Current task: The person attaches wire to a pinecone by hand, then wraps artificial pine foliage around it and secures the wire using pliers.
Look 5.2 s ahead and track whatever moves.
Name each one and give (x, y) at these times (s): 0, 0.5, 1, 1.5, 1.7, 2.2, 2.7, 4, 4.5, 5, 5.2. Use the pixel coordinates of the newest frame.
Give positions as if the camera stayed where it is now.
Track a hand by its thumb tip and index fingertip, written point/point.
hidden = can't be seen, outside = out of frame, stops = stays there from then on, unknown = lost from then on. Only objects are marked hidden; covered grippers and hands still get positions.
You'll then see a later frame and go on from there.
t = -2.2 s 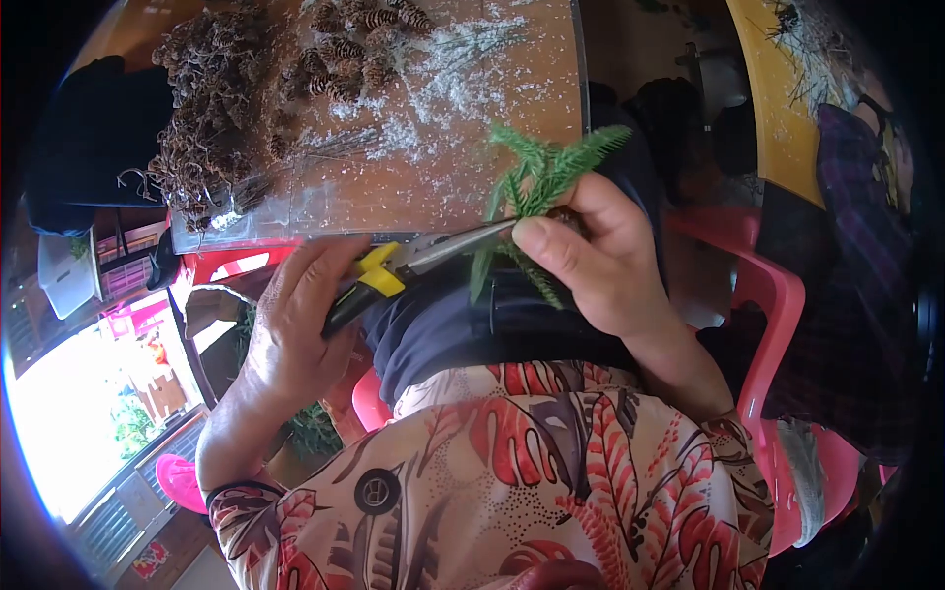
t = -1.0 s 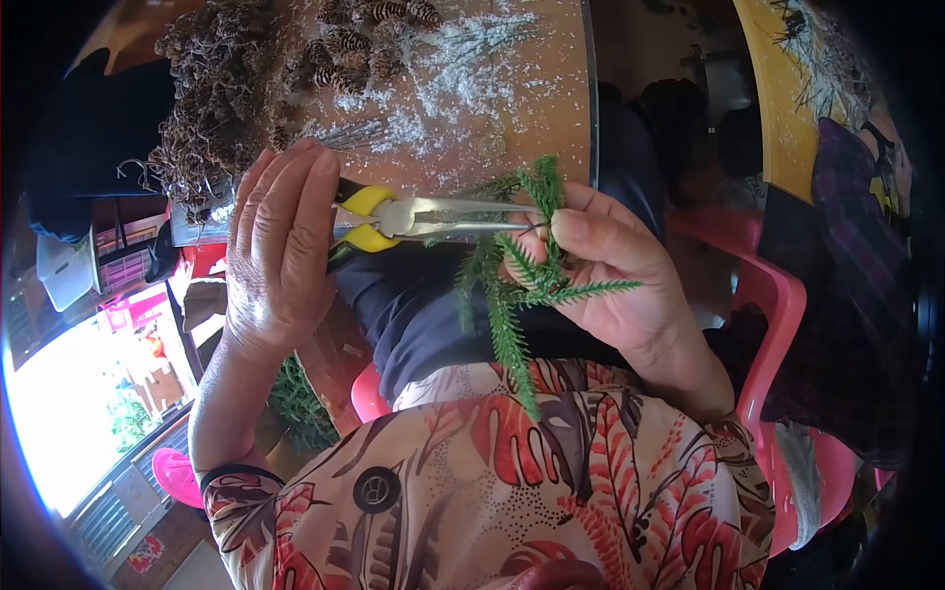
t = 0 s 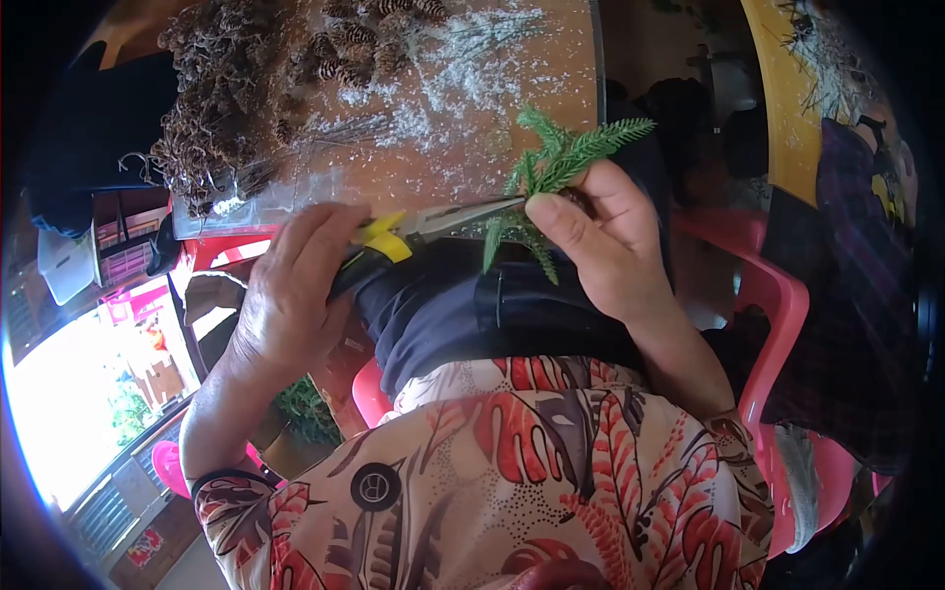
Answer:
yellow and black needle-nose pliers: (405, 236) (381, 244) (395, 215) (397, 217) (397, 219) (401, 221) (409, 302) (404, 218) (407, 225) (401, 224) (405, 267)
green artificial pine sprig with wired pinecone: (552, 183) (560, 195) (538, 252) (540, 255) (540, 258) (536, 244) (579, 196) (550, 260) (552, 272) (541, 238) (557, 199)
left hand: (329, 264)/(351, 199) (333, 290)/(352, 219) (316, 236)/(330, 156) (332, 232)/(330, 150) (339, 237)/(330, 150) (325, 238)/(337, 164) (356, 353)/(380, 299) (327, 208)/(341, 140) (329, 207)/(337, 148) (326, 252)/(344, 183) (338, 303)/(365, 247)
right hand: (546, 214)/(527, 182) (578, 212)/(548, 186) (580, 220)/(536, 203) (578, 212)/(528, 190) (578, 216)/(525, 196) (572, 213)/(526, 199) (561, 251)/(547, 203) (588, 204)/(545, 205) (579, 211)/(543, 218) (575, 202)/(534, 193) (565, 224)/(538, 188)

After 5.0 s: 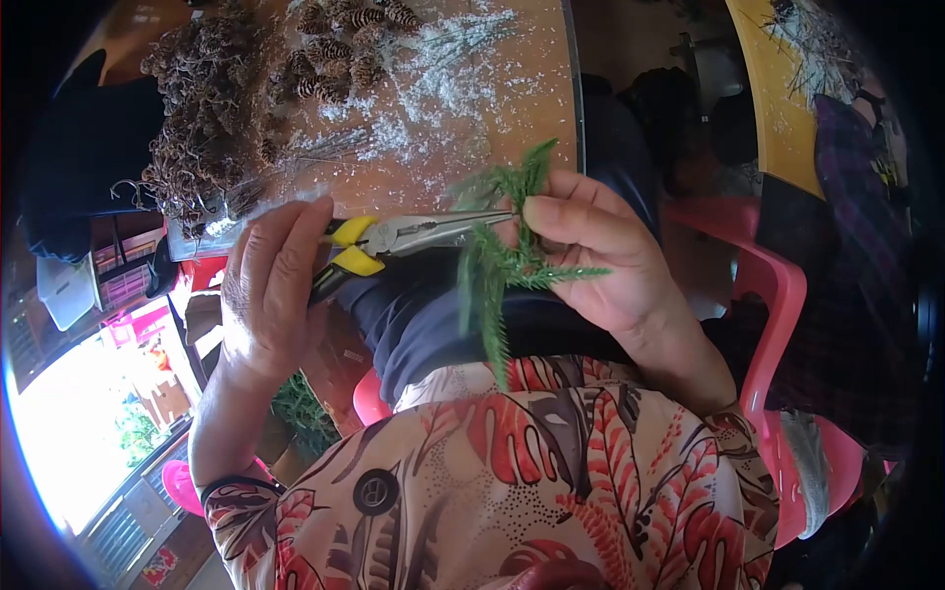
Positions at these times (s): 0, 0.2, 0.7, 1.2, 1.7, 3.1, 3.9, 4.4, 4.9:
yellow and black needle-nose pliers: (381, 239) (388, 281) (395, 299) (404, 298) (395, 283) (422, 271) (472, 290) (457, 292) (438, 304)
green artificial pine sprig with wired pinecone: (517, 245) (529, 204) (537, 202) (549, 197) (546, 197) (554, 187) (561, 173) (551, 181) (546, 180)
left hand: (312, 270)/(321, 203) (326, 320)/(346, 264) (358, 363)/(375, 319) (366, 361)/(371, 299) (369, 352)/(367, 294) (391, 333)/(385, 276) (443, 368)/(469, 326) (425, 374)/(436, 314) (399, 376)/(411, 321)
right hand: (549, 206)/(507, 200) (538, 229)/(510, 195) (559, 226)/(530, 190) (567, 232)/(535, 183) (540, 241)/(527, 177) (564, 224)/(518, 165) (592, 211)/(530, 182) (567, 226)/(521, 195) (557, 225)/(523, 196)

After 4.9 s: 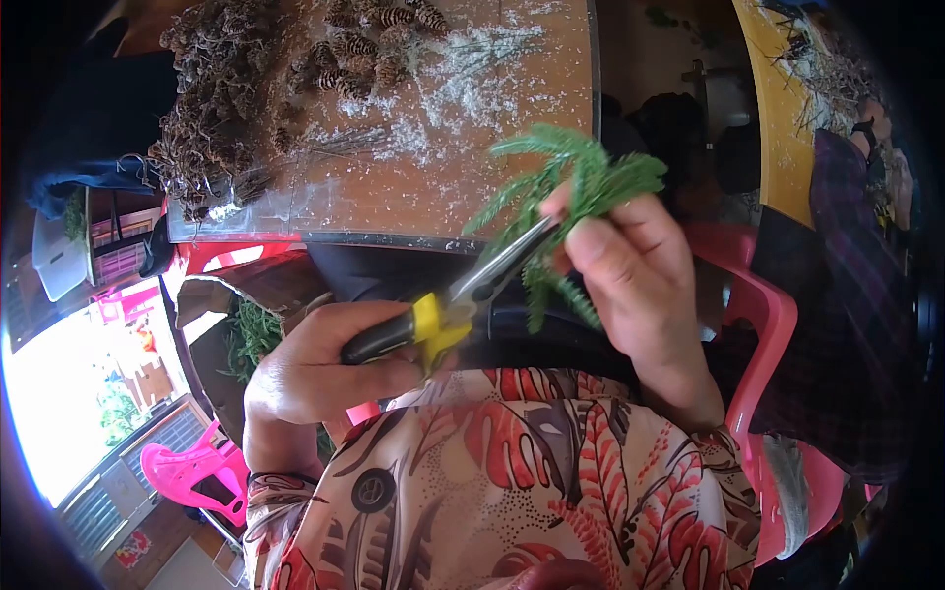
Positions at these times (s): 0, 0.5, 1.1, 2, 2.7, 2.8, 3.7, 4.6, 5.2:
yellow and black needle-nose pliers: (449, 310) (464, 307) (467, 295) (467, 317) (470, 308) (470, 307) hidden (361, 180) hidden
green artificial pine sprig with wired pinecone: (573, 201) (590, 202) (584, 204) (586, 210) (581, 207) (581, 206) hidden (506, 194) (286, 286)
left hand: (407, 378)/(420, 324) (427, 367)/(436, 311) (432, 363)/(446, 304) (423, 381)/(445, 337) (438, 362)/(459, 316) (441, 363)/(456, 313) (423, 361)/(439, 310) (362, 227)/(336, 190) (381, 208)/(345, 178)
right hand: (581, 244)/(548, 213) (623, 239)/(581, 213) (623, 233)/(574, 196) (607, 257)/(566, 218) (599, 249)/(566, 212) (598, 248)/(562, 208) (576, 237)/(543, 206) (568, 225)/(536, 185) (273, 282)/(272, 246)

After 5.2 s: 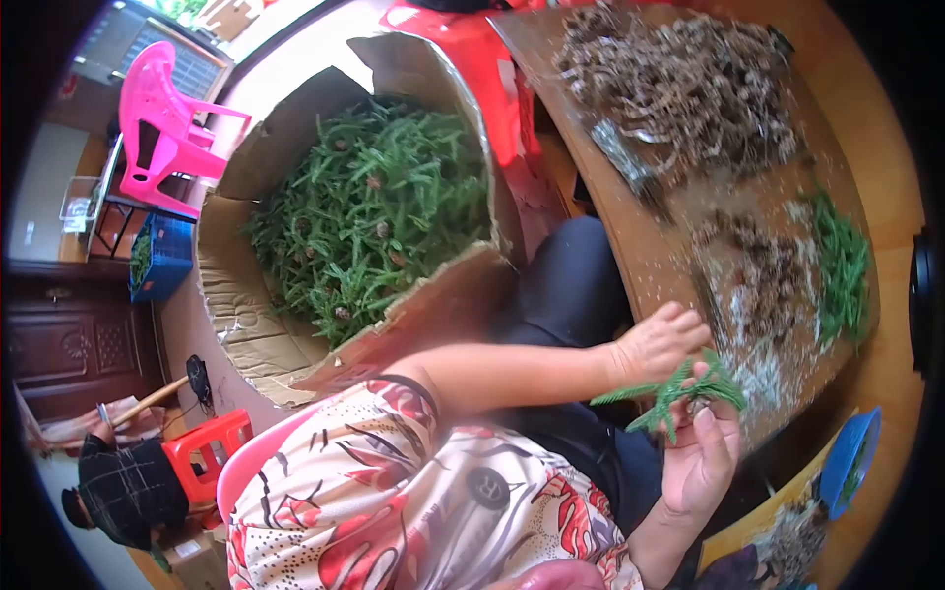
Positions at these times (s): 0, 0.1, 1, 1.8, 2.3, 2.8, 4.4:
green artificial pine sprig with wired pinecone: (682, 394) (652, 366) hidden hidden hidden hidden hidden
right hand: (710, 414)/(707, 366) (689, 376)/(682, 332) (658, 516)/(649, 525) (729, 518)/(698, 535) (790, 461)/(764, 482) (769, 424)/(764, 400) (669, 469)/(674, 466)

